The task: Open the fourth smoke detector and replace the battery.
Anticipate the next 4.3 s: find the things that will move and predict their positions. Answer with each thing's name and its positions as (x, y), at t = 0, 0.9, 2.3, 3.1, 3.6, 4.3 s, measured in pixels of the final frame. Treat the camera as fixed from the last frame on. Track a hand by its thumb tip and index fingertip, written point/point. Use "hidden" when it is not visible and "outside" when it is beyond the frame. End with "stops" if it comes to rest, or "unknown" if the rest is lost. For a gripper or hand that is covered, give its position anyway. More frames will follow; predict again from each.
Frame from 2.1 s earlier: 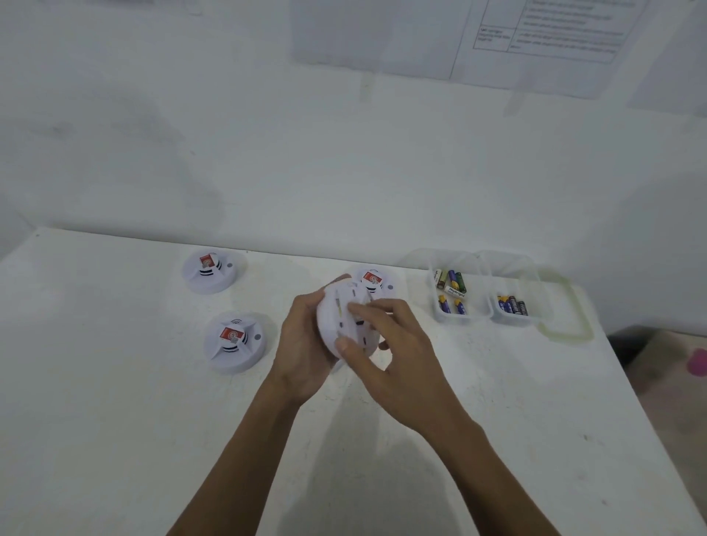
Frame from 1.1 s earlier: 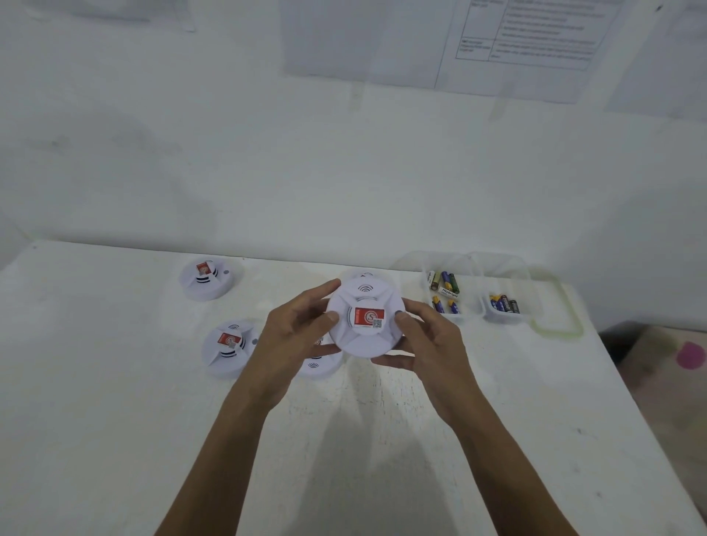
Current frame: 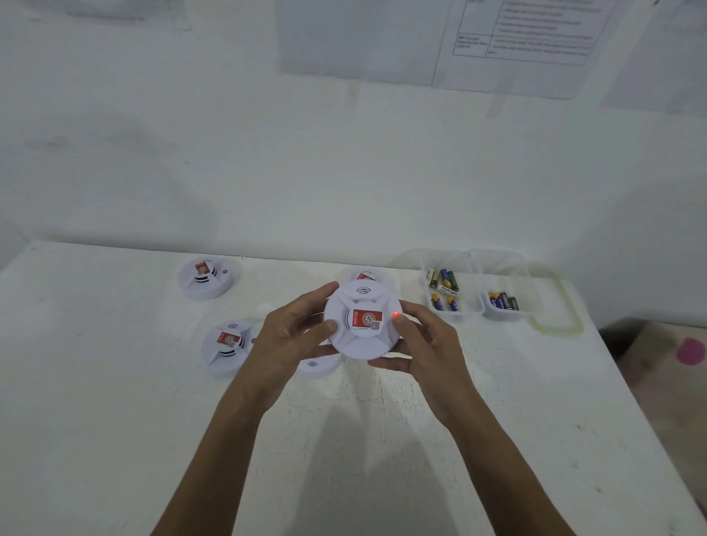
white round smoke detector: (363, 319) (362, 314) (360, 318) (357, 317) (350, 315) (287, 279)
left hand: (337, 320)/(337, 285) (334, 319)/(336, 282) (332, 322)/(334, 286) (329, 321)/(331, 285) (322, 317)/(324, 283) (263, 274)/(260, 266)
right hand: (393, 318)/(389, 304) (387, 322)/(387, 293) (386, 326)/(384, 296) (381, 324)/(381, 297) (374, 319)/(377, 296) (299, 288)/(299, 286)

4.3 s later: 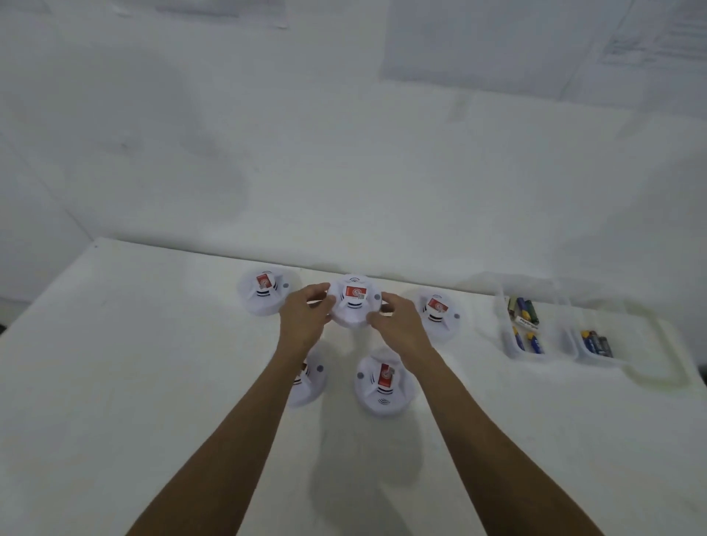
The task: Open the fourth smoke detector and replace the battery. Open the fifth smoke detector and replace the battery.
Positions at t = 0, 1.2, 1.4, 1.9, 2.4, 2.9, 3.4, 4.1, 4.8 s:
white round smoke detector: (266, 290) (264, 288) (267, 288) (264, 279) (341, 320) (445, 422) (460, 437) (455, 431) (460, 435)
white plastic back plate: hidden hidden hidden hidden hidden (475, 441) (525, 496) (520, 490) (507, 479)
left hand: (331, 296)/(326, 285) (252, 277)/(259, 270) (252, 288)/(240, 277) (253, 281)/(241, 273) (323, 306)/(321, 297) (412, 374)/(483, 378) (423, 413)/(466, 393) (428, 412)/(454, 378) (421, 406)/(480, 402)
right hand: (370, 315)/(369, 311) (312, 284)/(312, 274) (295, 296)/(293, 305) (285, 284)/(288, 278) (367, 328)/(365, 310) (469, 438)/(476, 399) (471, 509)/(520, 415) (464, 495)/(511, 398) (462, 493)/(498, 412)

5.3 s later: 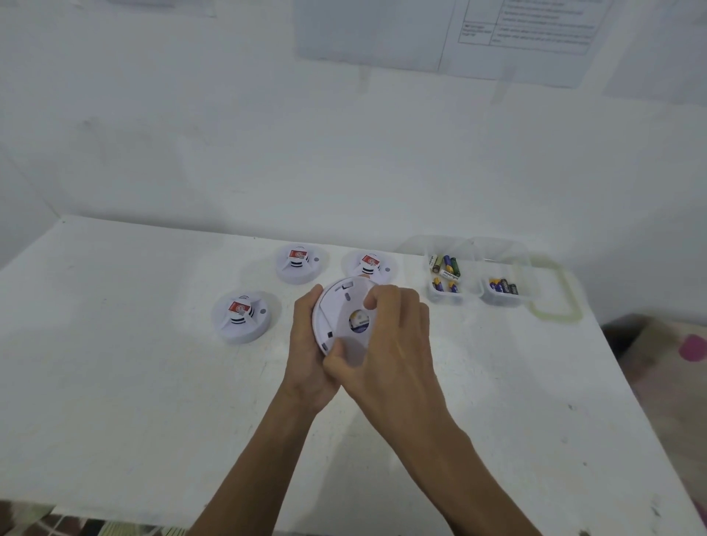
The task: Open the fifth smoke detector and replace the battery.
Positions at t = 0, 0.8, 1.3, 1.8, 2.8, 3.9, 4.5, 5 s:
white round smoke detector: (350, 320) (344, 313) (338, 305) (341, 303) (343, 304) (347, 321) (339, 295) (330, 290)
white plastic back plate: (357, 320) (358, 308) (406, 284) (408, 345) (414, 371) stops
blue and yellow AA battery: hidden hidden (342, 315) (345, 313) (346, 314) (358, 329) (368, 321) (375, 315)
blue and yellow AA battery: hidden hidden (345, 326) (347, 323) (348, 326) (343, 343) (346, 317) (336, 313)
left hand: (337, 290)/(340, 284) (313, 282)/(344, 272) (317, 278)/(351, 270) (323, 276)/(363, 270) (311, 278)/(347, 270) (323, 289)/(360, 291) (306, 271)/(346, 264) (298, 263)/(335, 247)
right hand: (328, 345)/(367, 298) (336, 322)/(378, 283) (401, 299)/(419, 280) (417, 338)/(412, 345) (375, 310)/(378, 308) (346, 326)/(341, 323) (379, 296)/(375, 302) (351, 304)/(355, 302)

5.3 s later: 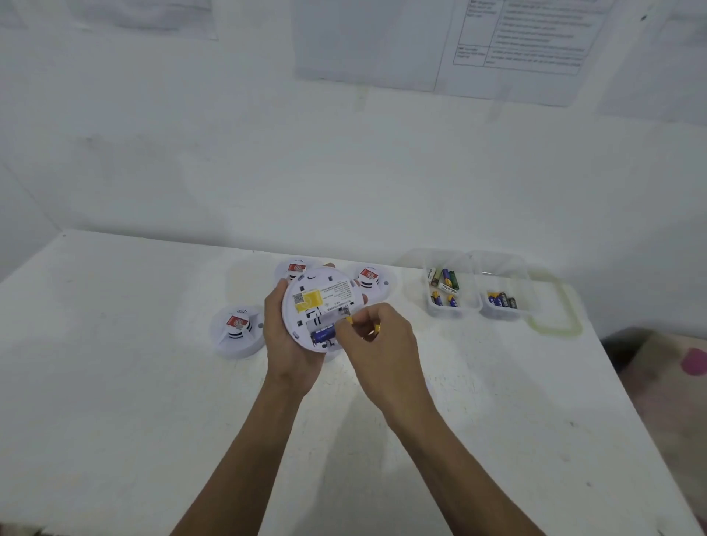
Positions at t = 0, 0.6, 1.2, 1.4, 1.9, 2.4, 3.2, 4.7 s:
white round smoke detector: (323, 308) (344, 309) (415, 310) (425, 309) (433, 307) (426, 300) (416, 295) (407, 297)
blue and yellow AA battery: (377, 328) (412, 315) hidden hidden hidden hidden hidden hidden
blue and yellow AA battery: (329, 330) (376, 308) (507, 282) (511, 297) hidden hidden hidden hidden
left hand: (286, 287)/(321, 271) (310, 284)/(354, 275) (403, 281)/(429, 281) (411, 284)/(439, 283) (424, 281)/(443, 281) (419, 274)/(437, 278) (409, 273)/(426, 275) (396, 272)/(419, 275)
right hand: (339, 319)/(349, 319) (379, 299)/(383, 292) (511, 269)/(511, 264) (517, 285)/(512, 278) (514, 293)/(507, 290) (482, 267)/(477, 265) (433, 303)/(433, 293) (436, 279)/(436, 274)

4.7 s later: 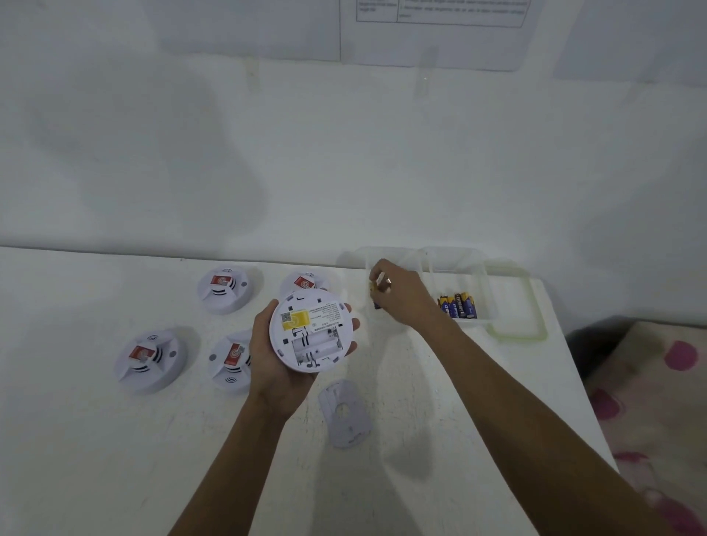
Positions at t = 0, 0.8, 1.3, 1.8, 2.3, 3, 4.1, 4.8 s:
white round smoke detector: (312, 330) (251, 347) (218, 359) (223, 366) (213, 348) (224, 347) outside outside
blue and yellow AA battery: hidden (245, 354) (208, 372) (212, 382) (181, 372) (228, 354) outside outside
black Eveready AA battery: (383, 284) (293, 359) hidden hidden hidden hidden (39, 437) (49, 420)
left hand: (288, 305)/(334, 297) (217, 316)/(261, 309) (187, 317)/(225, 321) (195, 320)/(229, 327) (186, 311)/(222, 312) (191, 321)/(235, 313) outside/(21, 330) outside
right hand: (374, 288)/(374, 283) (253, 355)/(249, 344) (205, 375)/(184, 357) (213, 387)/(193, 378) (193, 377)/(177, 344) (243, 358)/(234, 355) (78, 421)/(63, 409) (63, 415)/(52, 412)

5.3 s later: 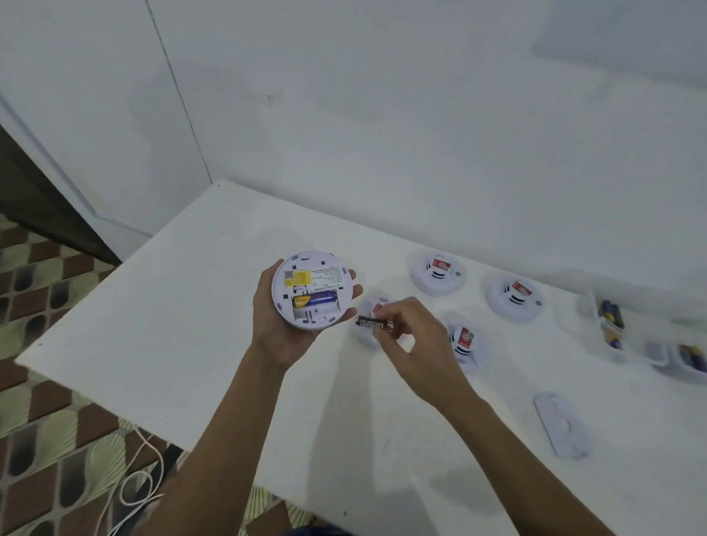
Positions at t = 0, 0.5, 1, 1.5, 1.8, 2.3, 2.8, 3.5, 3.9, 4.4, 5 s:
white round smoke detector: (313, 290) (410, 299) (463, 302) (468, 301) (470, 302) (481, 313) (512, 338) (513, 348) (508, 347) (502, 347) (504, 340)
white plastic back plate: (562, 424) (562, 424) (562, 424) (562, 424) (562, 424) (563, 423) (564, 421) (557, 409) (603, 373) (529, 347) (515, 341)
blue and yellow AA battery: (315, 298) (413, 309) (462, 312) (471, 311) (474, 313) (482, 323) (512, 348) (515, 359) (509, 358) hidden hidden
black Eveready AA battery: (374, 323) (468, 313) (493, 322) (491, 325) (487, 327) (491, 337) (522, 362) (524, 375) (519, 373) hidden hidden
left hand: (297, 262)/(338, 259) (393, 270)/(428, 265) (433, 273)/(476, 268) (432, 275)/(476, 270) (430, 276)/(484, 275) (461, 281)/(500, 277) (512, 307)/(538, 310) (514, 316)/(551, 327) (510, 311)/(535, 319) (470, 311)/(497, 310) (470, 306)/(507, 307)
right hand: (378, 329)/(376, 318) (477, 313)/(468, 291) (496, 328)/(504, 317) (500, 334)/(506, 327) (495, 338)/(499, 327) (552, 343)/(537, 338) (565, 412)/(567, 421) (553, 419)/(567, 427) (607, 356)/(610, 387) (509, 353)/(547, 328) (500, 351)/(523, 329)

